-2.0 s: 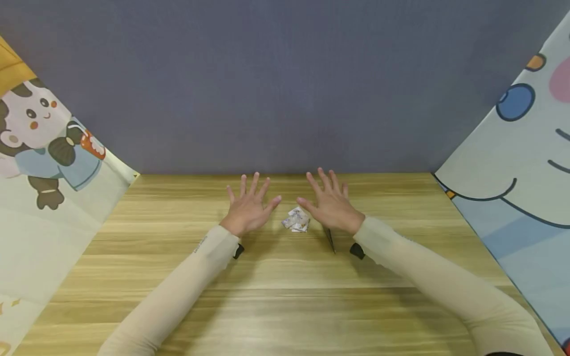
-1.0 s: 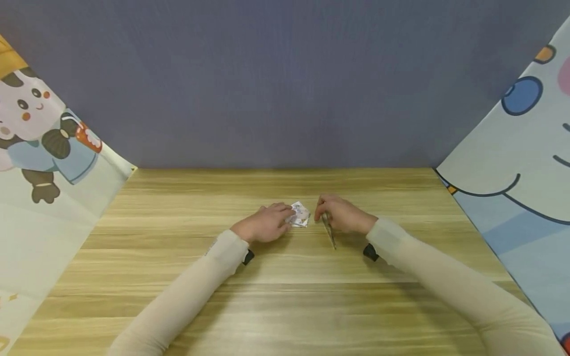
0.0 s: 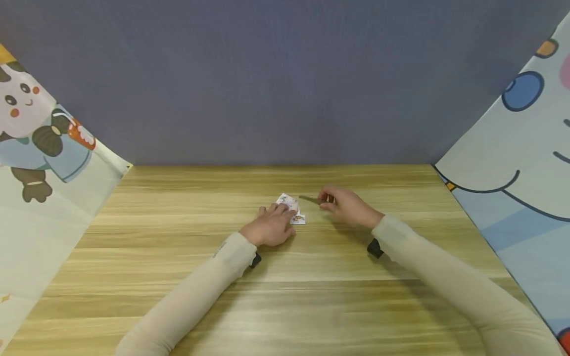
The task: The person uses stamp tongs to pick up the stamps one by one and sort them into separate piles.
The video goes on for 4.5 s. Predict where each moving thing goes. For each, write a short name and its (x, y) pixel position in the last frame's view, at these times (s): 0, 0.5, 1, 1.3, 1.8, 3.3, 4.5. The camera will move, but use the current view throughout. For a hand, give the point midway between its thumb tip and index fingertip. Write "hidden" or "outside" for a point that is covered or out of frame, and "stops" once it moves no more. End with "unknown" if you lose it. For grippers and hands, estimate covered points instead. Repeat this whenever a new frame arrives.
metal stamp tongs: (317, 201) (322, 193) (319, 190) (313, 189) (310, 190) (362, 166) (365, 170)
white stamp with purple design: hidden hidden hidden hidden (294, 207) (337, 183) (346, 191)
right hand: (322, 206) (320, 197) (317, 192) (312, 191) (307, 192) (361, 168) (363, 173)

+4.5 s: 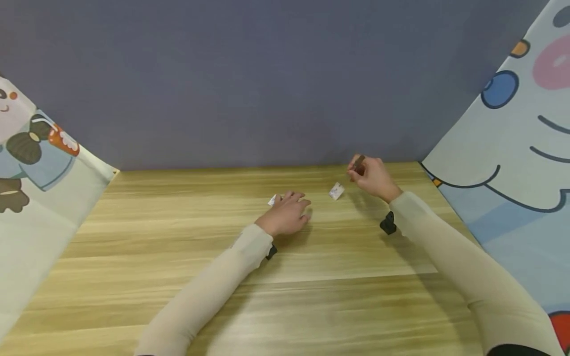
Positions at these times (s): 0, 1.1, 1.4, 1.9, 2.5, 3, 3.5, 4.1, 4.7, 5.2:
metal stamp tongs: (354, 169) (349, 176) (349, 178) (349, 179) (335, 176) (317, 183) (304, 187) (299, 187) (298, 188) (305, 183)
left hand: (313, 209) (337, 212) (341, 211) (337, 210) (303, 203) (286, 209) (285, 222) stops
right hand: (352, 173) (347, 179) (348, 181) (348, 181) (332, 179) (316, 187) (302, 190) (298, 190) (296, 192) (304, 186)

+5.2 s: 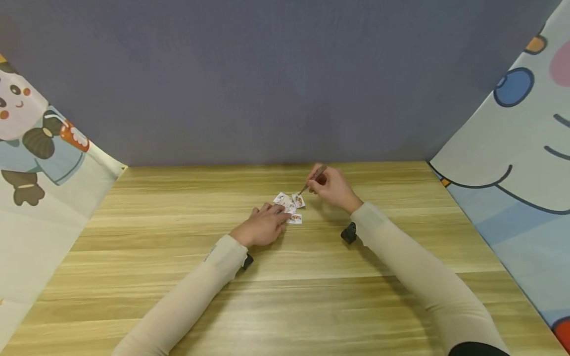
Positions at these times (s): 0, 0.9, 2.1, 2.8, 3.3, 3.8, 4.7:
metal stamp tongs: (311, 181) (300, 166) (253, 177) (252, 183) (253, 183) (251, 184) (291, 175)
white stamp with orange-brown design: (298, 201) (281, 185) (244, 197) (242, 201) (241, 201) stops
left hand: (291, 222) (273, 211) (245, 208) (246, 212) (245, 211) (241, 212) (269, 211)
right hand: (310, 184) (297, 168) (252, 176) (251, 182) (251, 183) (249, 186) (288, 178)

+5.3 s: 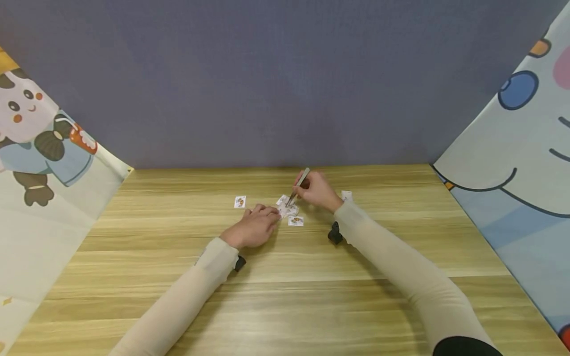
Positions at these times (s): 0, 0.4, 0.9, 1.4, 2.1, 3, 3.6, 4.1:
metal stamp tongs: (297, 186) (298, 186) (297, 187) (297, 186) (294, 188) (323, 170) (348, 169) (362, 175)
white stamp with pinkish design: hidden hidden (289, 208) (289, 208) (286, 205) (305, 192) (329, 195) (346, 199)
left hand: (281, 222) (282, 223) (281, 223) (281, 223) (281, 224) (287, 217) (303, 216) (323, 219)
right hand: (297, 189) (296, 189) (294, 189) (295, 189) (292, 191) (320, 172) (346, 171) (362, 176)

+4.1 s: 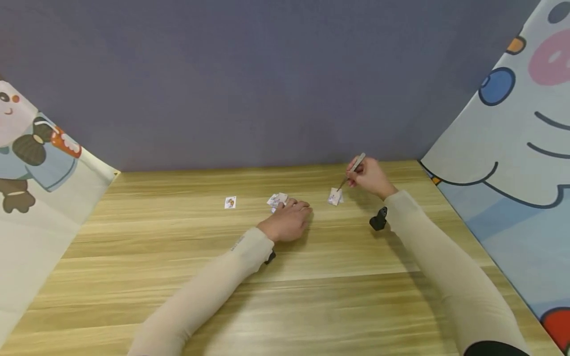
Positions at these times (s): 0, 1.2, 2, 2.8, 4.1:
metal stamp tongs: (351, 172) (351, 175) (330, 179) (297, 184) (299, 181)
left hand: (313, 217) (335, 213) (298, 204) (282, 214) (282, 216)
right hand: (351, 173) (350, 178) (328, 181) (295, 184) (297, 183)

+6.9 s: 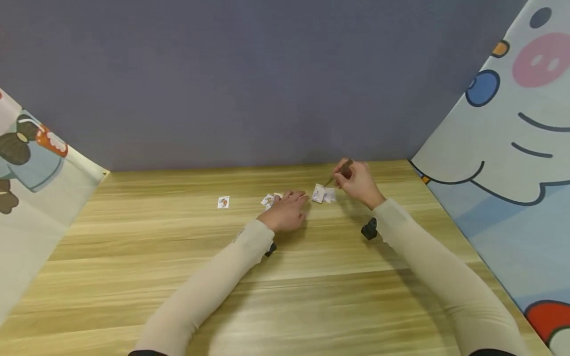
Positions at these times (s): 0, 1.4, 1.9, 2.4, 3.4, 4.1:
metal stamp tongs: (338, 173) (337, 178) (321, 177) (303, 181) (289, 182) (304, 173)
white stamp with pale design: hidden hidden hidden (277, 200) (277, 201) (287, 191)
left hand: (311, 206) (312, 207) (290, 207) (279, 209) stops
right hand: (336, 175) (336, 179) (318, 179) (301, 182) (289, 186) (302, 176)

